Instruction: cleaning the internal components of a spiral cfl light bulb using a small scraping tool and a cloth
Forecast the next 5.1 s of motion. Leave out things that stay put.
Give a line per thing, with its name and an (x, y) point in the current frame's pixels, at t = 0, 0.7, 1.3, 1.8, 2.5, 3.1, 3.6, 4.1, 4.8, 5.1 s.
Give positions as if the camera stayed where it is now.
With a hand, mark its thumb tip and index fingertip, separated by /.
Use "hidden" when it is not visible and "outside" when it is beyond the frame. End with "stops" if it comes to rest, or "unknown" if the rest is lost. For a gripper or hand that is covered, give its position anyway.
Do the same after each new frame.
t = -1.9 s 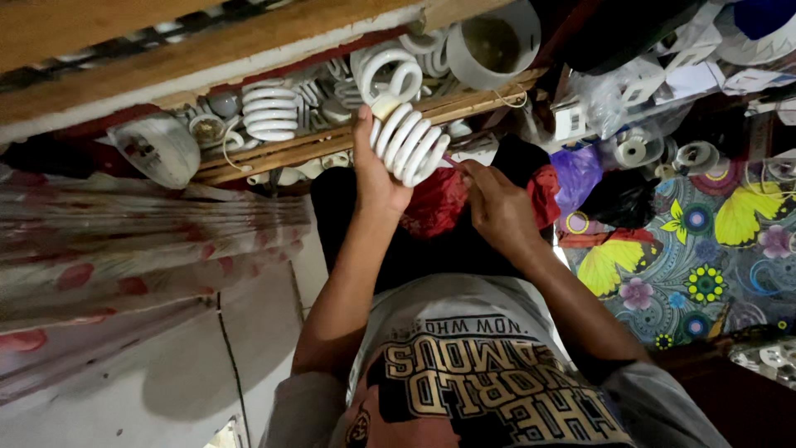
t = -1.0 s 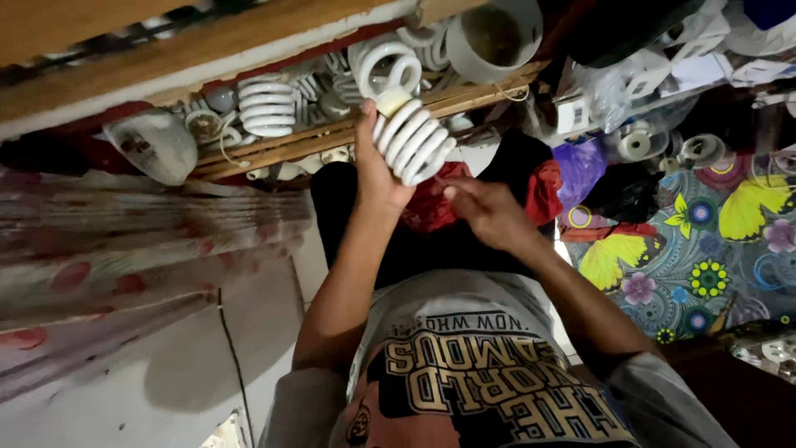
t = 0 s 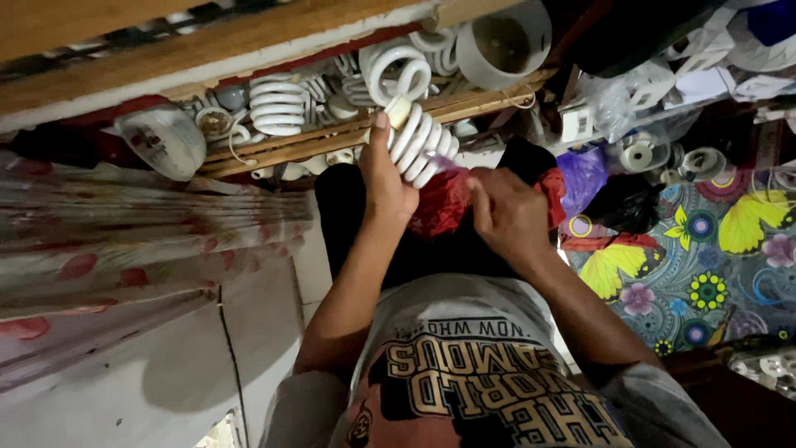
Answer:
white spiral CFL bulb: (418, 142) (416, 154) (424, 173) (424, 160) (438, 158) (435, 163) (434, 164) (431, 153) (427, 147) (433, 150)
small purple brush: (453, 167) (439, 165) (446, 163) (441, 165) (461, 147) (448, 162) (455, 160) (439, 177) (445, 185) (459, 167)
left hand: (383, 87)/(395, 124) (391, 111)/(401, 130) (394, 139)/(415, 149) (404, 137)/(424, 129) (413, 131)/(423, 128) (412, 108)/(422, 141) (415, 132)/(439, 137) (412, 118)/(416, 138) (405, 117)/(409, 122) (421, 116)/(426, 122)
right hand: (466, 179)/(467, 179) (465, 170)/(470, 177) (460, 172)/(462, 174) (479, 190)/(457, 170) (487, 180)/(473, 153) (472, 188)/(456, 170) (475, 176)/(462, 173) (472, 196)/(459, 186) (465, 196)/(458, 196) (470, 185)/(461, 180)

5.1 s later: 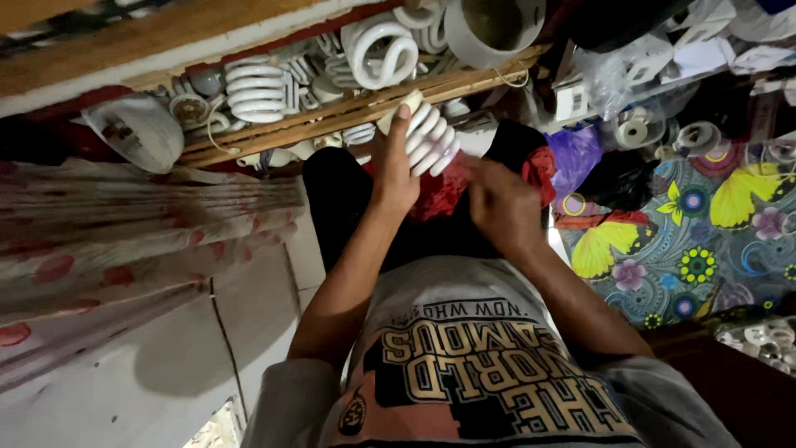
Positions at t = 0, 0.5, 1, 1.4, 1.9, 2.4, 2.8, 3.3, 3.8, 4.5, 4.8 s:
white spiral CFL bulb: (425, 136) (426, 136) (421, 140) (421, 145) (420, 152) stops
small purple brush: (453, 153) (465, 131) (452, 132) (446, 140) (450, 140) (452, 134) (446, 145) (450, 133) (452, 137) (449, 135) (440, 160)
left hand: (412, 100)/(417, 106) (410, 97)/(414, 109) (400, 102)/(412, 115) (408, 102)/(418, 115) (402, 107)/(409, 132) (409, 113)/(419, 130) (417, 115)/(426, 124) (406, 121)/(403, 114) (407, 115)/(400, 108) (414, 117)/(406, 113) (406, 117)/(408, 114)
right hand: (464, 172)/(454, 167) (476, 156)/(470, 148) (474, 149)/(470, 145) (470, 164)/(463, 157) (471, 161)/(466, 153) (470, 152)/(466, 148) (462, 161)/(461, 160) (474, 153)/(468, 150) (469, 155)/(468, 152) (470, 162)/(467, 158) (465, 177)/(455, 178)

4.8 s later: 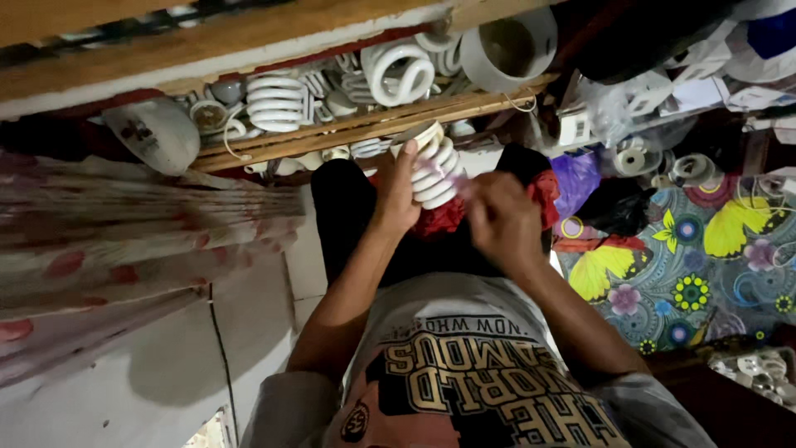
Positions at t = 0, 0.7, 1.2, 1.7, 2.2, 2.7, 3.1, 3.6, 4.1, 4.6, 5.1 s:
small purple brush: (448, 175) (440, 180) (446, 180) (456, 159) (442, 168) (445, 167) (452, 164) (455, 163) (470, 167) (478, 171) (493, 151)
left hand: (416, 133)/(417, 131) (423, 131)/(433, 139) (409, 113)/(427, 132) (413, 120)/(428, 140) (415, 124)/(388, 122) (419, 132)/(392, 122) (414, 130)/(395, 118) (421, 138)/(402, 124) (454, 157)/(415, 121) (474, 170)/(412, 120) (470, 172)/(415, 125)
right hand: (471, 192)/(461, 192) (460, 195)/(462, 195) (467, 198)/(462, 199) (469, 177)/(466, 177) (464, 189)/(457, 187) (468, 187)/(465, 188) (476, 185)/(463, 181) (478, 184)/(472, 177) (489, 188)/(485, 182) (487, 190)/(485, 181) (503, 175)/(503, 167)

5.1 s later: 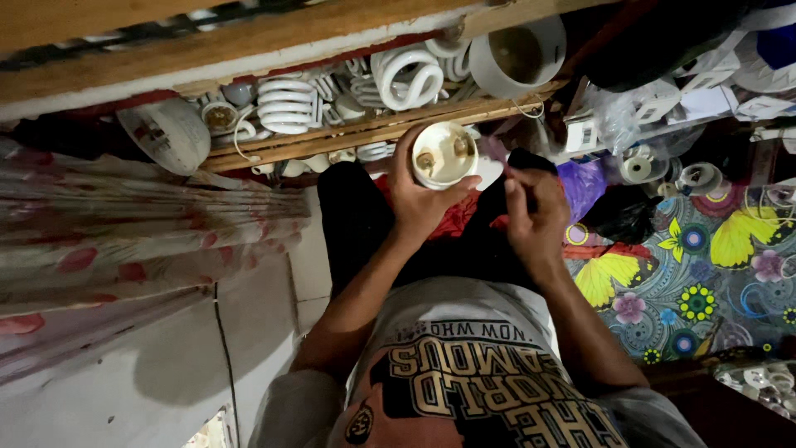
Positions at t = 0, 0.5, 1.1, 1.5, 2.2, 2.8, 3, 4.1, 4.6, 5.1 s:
white spiral CFL bulb: (445, 157) (447, 164) (452, 174) (450, 170) (442, 157) (443, 161) (446, 164) (439, 167) stops
small purple brush: (501, 157) (493, 175) (487, 171) (476, 160) (480, 157) (476, 158) (478, 152) (456, 166) (453, 175) (463, 166)
left hand: (477, 176)/(424, 129) (450, 156)/(424, 124) (437, 141)/(434, 137) (432, 130)/(442, 147) (414, 107)/(435, 134) (426, 123)/(433, 133) (427, 128)/(434, 138) (423, 124)/(425, 153) (419, 116)/(418, 155) (425, 120)/(425, 158)
right hand: (511, 180)/(511, 172) (501, 192)/(501, 185) (497, 181)/(498, 182) (494, 180)/(489, 173) (494, 175)/(492, 174) (491, 184)/(491, 186) (495, 174)/(489, 169) (478, 186)/(475, 180) (477, 194)/(473, 191) (480, 184)/(479, 181)

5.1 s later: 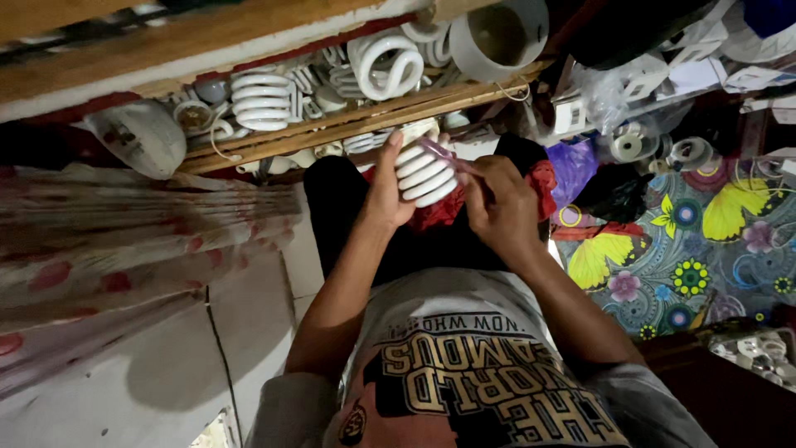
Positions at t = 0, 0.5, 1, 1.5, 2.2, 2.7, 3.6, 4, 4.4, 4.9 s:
white spiral CFL bulb: (424, 164) (423, 163) (423, 167) (422, 167) (419, 149) (455, 108) (474, 87) (475, 89) (476, 91) (483, 131)
small purple brush: (446, 157) (435, 173) (454, 156) (456, 155) (450, 163) (508, 98) (544, 32) (546, 44) (548, 57) (555, 88)
left hand: (403, 112)/(406, 151) (403, 115)/(398, 152) (408, 131)/(403, 167) (398, 130)/(400, 164) (388, 108)/(412, 132) (427, 79)/(433, 84) (444, 69)/(456, 65) (447, 68)/(457, 63) (448, 70)/(460, 65) (462, 98)/(466, 102)
right hand: (465, 174)/(464, 171) (454, 187)/(453, 182) (468, 172)/(469, 166) (470, 171)/(469, 169) (463, 181)/(463, 173) (516, 135)/(522, 108) (545, 72)/(544, 44) (544, 60)/(540, 36) (558, 62)/(568, 45) (510, 193)/(517, 184)

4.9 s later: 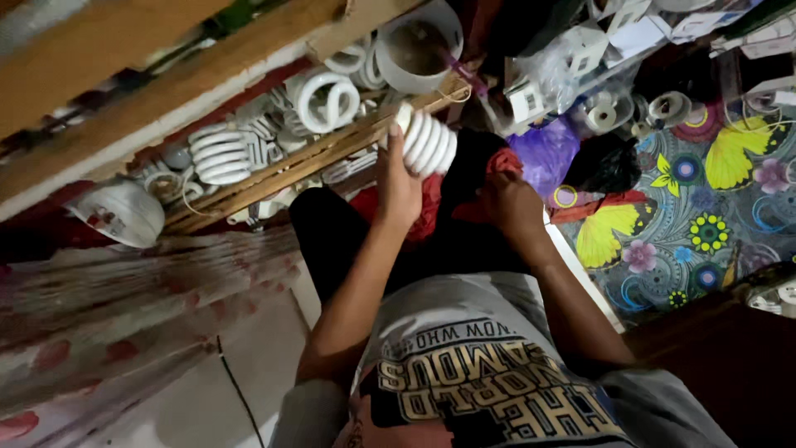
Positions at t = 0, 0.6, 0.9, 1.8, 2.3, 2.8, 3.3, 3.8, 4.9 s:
white spiral CFL bulb: (425, 141) (415, 220) (397, 242) (382, 225) (388, 223) (374, 214) (403, 218) (394, 220) (384, 225)
red cloth: (500, 171) (472, 218) (436, 310) (405, 309) (406, 276) (398, 288) (428, 280) (413, 287) (400, 294)
left hand: (395, 115)/(405, 117) (387, 195)/(403, 205) (384, 222)/(396, 218) (378, 222)/(360, 194) (374, 215)/(375, 189) (374, 199)/(360, 180) (406, 198)/(387, 175) (405, 210)/(385, 192) (405, 222)/(377, 201)
right hand: (480, 190)/(486, 179) (483, 190)/(472, 172) (436, 289)/(433, 258) (399, 227)/(374, 199) (408, 214)/(385, 192) (411, 238)/(387, 220) (437, 229)/(417, 200) (423, 257)/(414, 227) (410, 264)/(394, 234)

